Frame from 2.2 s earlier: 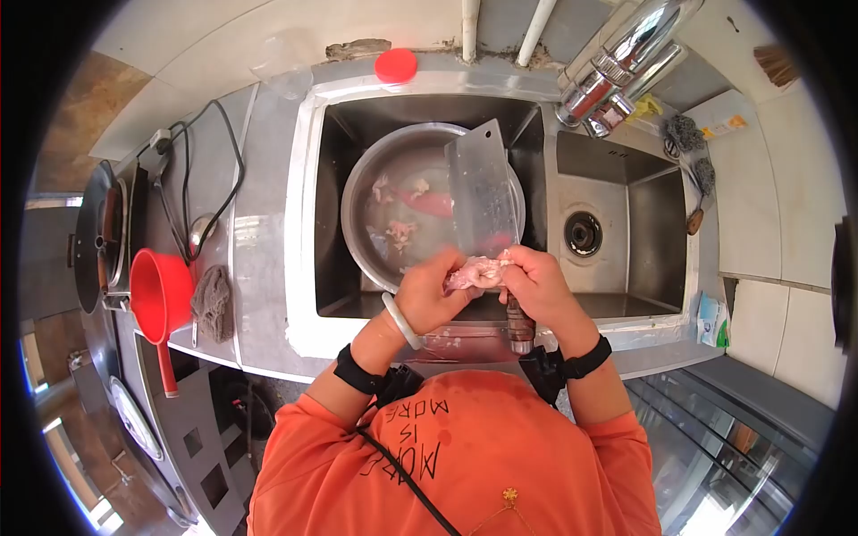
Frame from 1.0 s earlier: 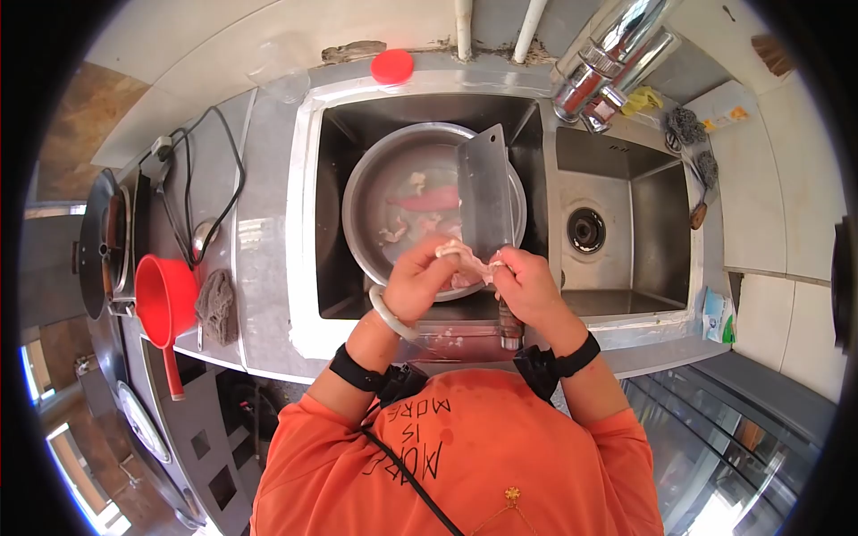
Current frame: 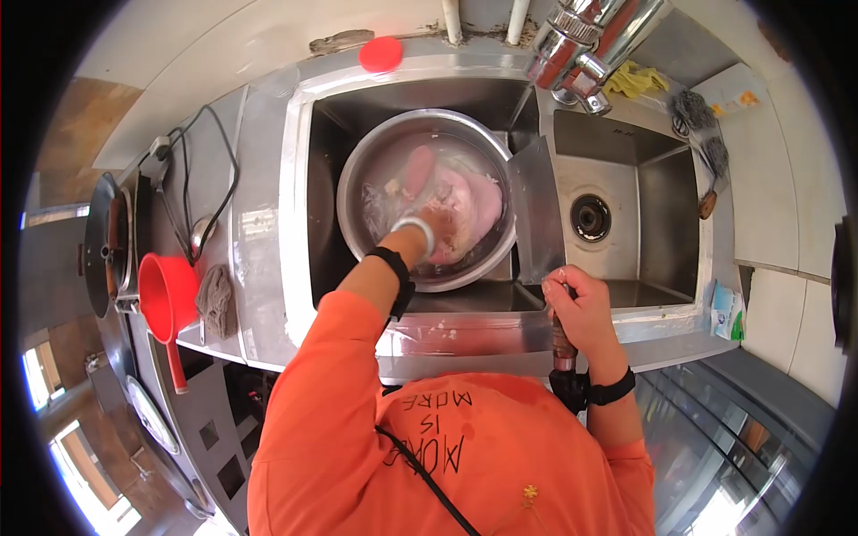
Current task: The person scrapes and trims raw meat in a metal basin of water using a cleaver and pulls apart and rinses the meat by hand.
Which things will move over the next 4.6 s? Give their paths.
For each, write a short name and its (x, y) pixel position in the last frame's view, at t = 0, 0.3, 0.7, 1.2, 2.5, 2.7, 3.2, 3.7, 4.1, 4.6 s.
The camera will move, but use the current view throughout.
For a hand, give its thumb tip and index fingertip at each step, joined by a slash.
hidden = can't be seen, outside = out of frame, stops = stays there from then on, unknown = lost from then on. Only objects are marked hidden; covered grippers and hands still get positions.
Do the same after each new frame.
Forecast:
steel cleaver with wooden handle: (539, 225) (537, 217) (520, 227) (482, 239) (405, 354) (482, 266) (538, 252) (495, 231) (454, 277) (475, 248)
large piece of raw meat: (465, 208) (460, 213) (458, 212) (425, 245) (395, 307) (401, 264) (454, 210) (432, 208) (436, 232) (448, 260)
left hand: (443, 233)/(447, 224) (409, 231)/(414, 217) (407, 247)/(403, 238) (397, 282)/(395, 291) (366, 345)/(371, 341) (363, 247)/(367, 235) (423, 237)/(418, 215) (421, 224)/(430, 207) (419, 255)/(427, 238) (430, 283)/(428, 259)
right hand: (546, 284)/(546, 289) (545, 272)/(544, 277) (535, 290)/(536, 289) (517, 303)/(513, 257) (464, 368)/(457, 362) (530, 323)/(527, 319) (563, 314)/(565, 312) (532, 294)/(538, 287) (505, 327)/(504, 312) (529, 325)/(532, 319)

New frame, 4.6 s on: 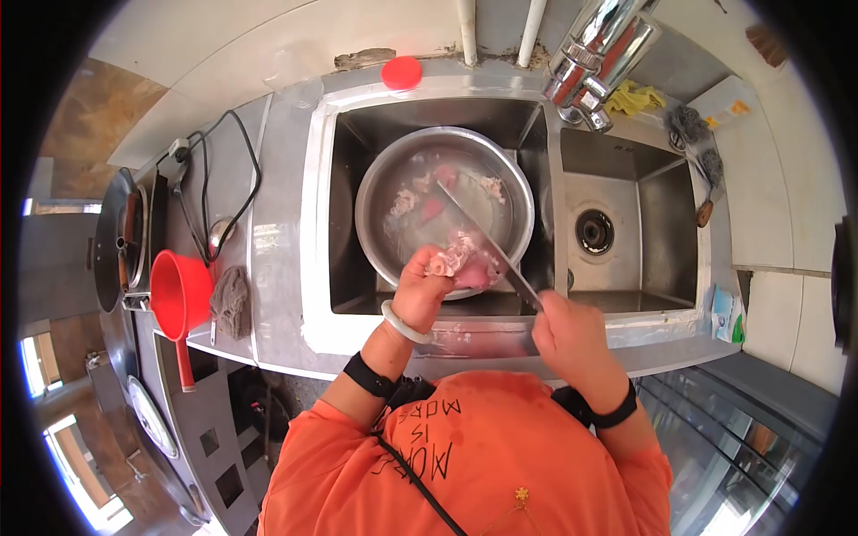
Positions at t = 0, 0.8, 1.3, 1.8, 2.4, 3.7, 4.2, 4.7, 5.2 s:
steel cleaver with wooden handle: (493, 249) (482, 251) (477, 259) (475, 247) (479, 247) (517, 228) (513, 221) (457, 268) (448, 271)
large piece of raw meat: (466, 263) (465, 252) (458, 249) (464, 258) (466, 259) (462, 233) (468, 233) (459, 238) (445, 253)
left hand: (449, 284)/(449, 262) (443, 277)/(435, 253) (442, 270)/(431, 246) (449, 276)/(450, 260) (452, 269)/(453, 255) (438, 271)/(435, 268) (461, 258)/(465, 260) (451, 261)/(482, 234) (426, 285)/(460, 265)
right hand: (543, 320)/(546, 313) (532, 319)/(537, 314) (526, 315)/(529, 308) (524, 303)/(526, 300) (531, 317)/(534, 312) (546, 273)/(551, 272) (546, 269)/(551, 269) (523, 301)/(524, 294) (522, 305)/(523, 300)

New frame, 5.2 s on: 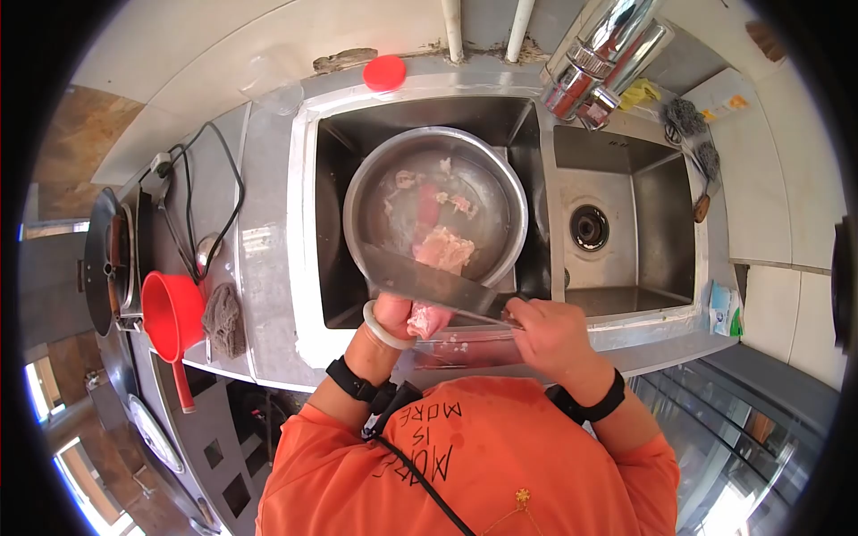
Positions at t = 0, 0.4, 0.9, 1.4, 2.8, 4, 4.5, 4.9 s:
steel cleaver with wooden handle: (442, 287) (444, 285) (441, 281) (448, 284) (451, 251) (506, 225) (454, 276) (463, 273)
large piece of raw meat: (438, 268) (433, 271) (438, 298) (443, 288) (439, 272) (455, 250) (463, 264) (447, 285)
left hand: (419, 302)/(454, 279) (417, 302)/(452, 282) (427, 317)/(463, 288) (430, 324)/(462, 295) (424, 310)/(445, 274) (446, 255)/(453, 250) (451, 256)/(477, 254) (445, 277)/(467, 253)
right hand: (519, 319)/(520, 313) (516, 321)/(519, 312) (515, 311)/(519, 312) (514, 326)/(515, 317) (518, 310)/(522, 307) (547, 281)/(557, 286) (529, 303)/(530, 297) (536, 309)/(541, 307)

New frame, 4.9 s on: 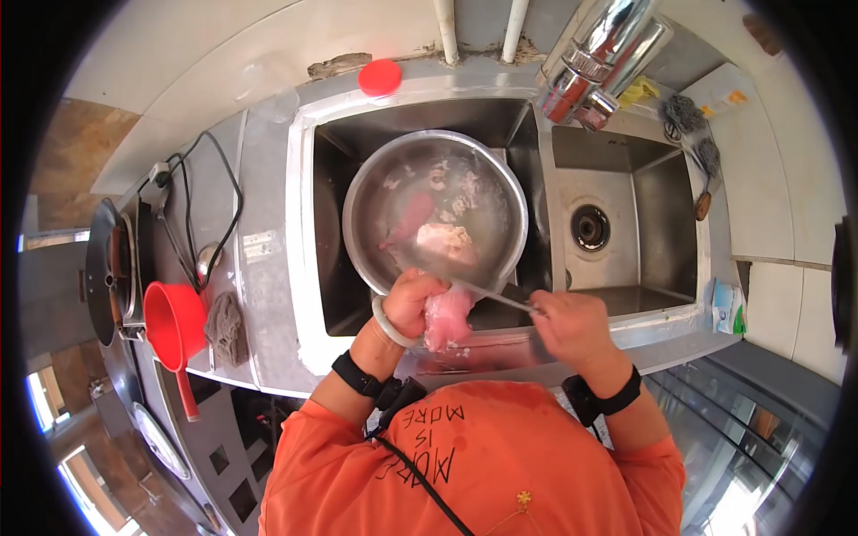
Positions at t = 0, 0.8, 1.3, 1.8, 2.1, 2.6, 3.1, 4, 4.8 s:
steel cleaver with wooden handle: (463, 280) (496, 269) (510, 250) (477, 270) (441, 270) (435, 266) (433, 257) (479, 179) (497, 186)
large piece of raw meat: (446, 292) (430, 283) (434, 275) (429, 273) (436, 268) (428, 268) (413, 264) (462, 277) (468, 261)
left hand: (444, 284)/(466, 259) (426, 299)/(454, 267) (427, 307)/(452, 273) (425, 303)/(443, 268) (432, 308)/(446, 278) (416, 317)/(433, 274) (400, 309)/(411, 259) (440, 315)/(454, 297) (470, 286)/(482, 263)
right hand: (536, 315)/(541, 312) (558, 307)/(559, 294) (559, 295)/(562, 290) (541, 312)/(545, 306) (520, 308)/(525, 302) (513, 310)/(520, 304) (502, 304)/(513, 301) (494, 266)/(484, 250) (531, 277)/(524, 236)

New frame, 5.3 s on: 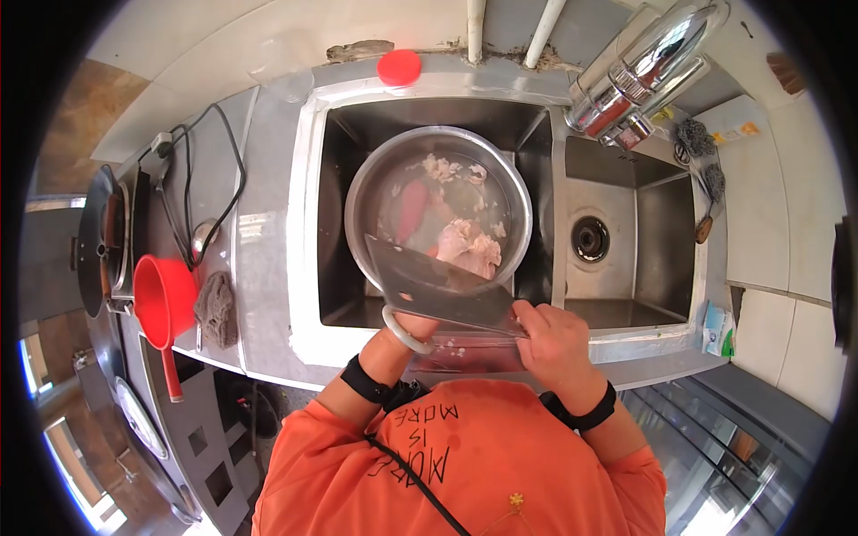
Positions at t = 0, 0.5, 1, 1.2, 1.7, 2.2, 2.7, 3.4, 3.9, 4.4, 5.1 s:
steel cleaver with wooden handle: (446, 291) (444, 268) (444, 257) (501, 266) (518, 251) (503, 248) (518, 234) (532, 240) (520, 245) (482, 264) (506, 301)
large piece of raw meat: (466, 252) (461, 251) (456, 251) (433, 254) (434, 251) (430, 238) (469, 210) (452, 210) (461, 284) stops
small scrap of white fat: hidden hidden hidden hidden hidden hidden hidden hidden (421, 212) (422, 230) (451, 207)
left hand: (459, 292)/(468, 247) (446, 289)/(462, 271) (437, 285)/(451, 267) (421, 278)/(435, 247) (412, 278)/(426, 247) (390, 262)/(410, 219) (408, 225)/(429, 191) (467, 239)/(462, 215) (428, 217)/(420, 206) (421, 239)/(420, 232) (437, 212)/(431, 206)
right hand: (522, 328)/(519, 313) (521, 321)/(522, 309) (513, 312)/(514, 302) (552, 315)/(554, 308) (546, 306)/(551, 306) (535, 306)/(540, 301) (548, 289)/(555, 293) (560, 290)/(567, 299) (540, 291)/(541, 303) (511, 309)/(509, 318) (529, 351)/(523, 359)

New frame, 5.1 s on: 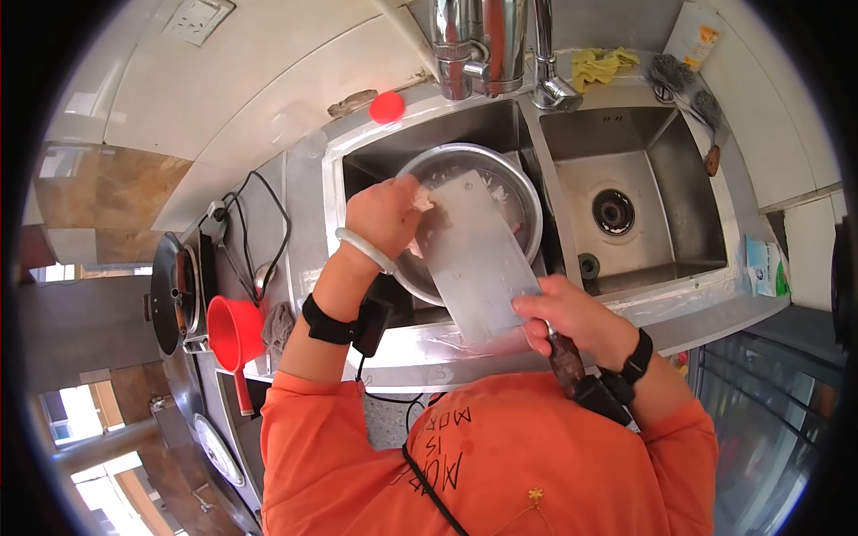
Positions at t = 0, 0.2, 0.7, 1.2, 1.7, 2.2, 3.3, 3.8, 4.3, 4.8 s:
steel cleaver with wooden handle: (483, 264) (484, 228) (475, 224) (472, 263) (478, 217) (480, 244) (584, 248) (566, 231) (524, 232) (526, 240)
large piece of raw meat: (416, 245) (416, 245) (416, 245) (416, 245) (416, 245) (416, 245) (416, 245) (461, 214) (437, 239) (468, 246)
small scrap of white fat: (422, 200) (458, 220) (431, 185) (417, 176) (453, 186) (444, 162) (433, 194) hidden hidden hidden
left hand: (412, 206)/(407, 203) (442, 221)/(440, 214) (428, 191)/(421, 188) (421, 182)/(413, 181) (461, 187)/(445, 187) (449, 167)/(447, 164) (429, 212)/(425, 197) (459, 270)/(456, 256) (448, 255)/(470, 234) (442, 249)/(443, 239)
right hand: (516, 306)/(516, 317) (511, 268)/(510, 278) (509, 259)/(502, 268) (506, 299)/(510, 311) (511, 263)/(499, 255) (510, 290)/(509, 301) (598, 297)/(601, 307) (582, 275)/(584, 286) (560, 281)/(567, 286) (560, 289)/(565, 293)

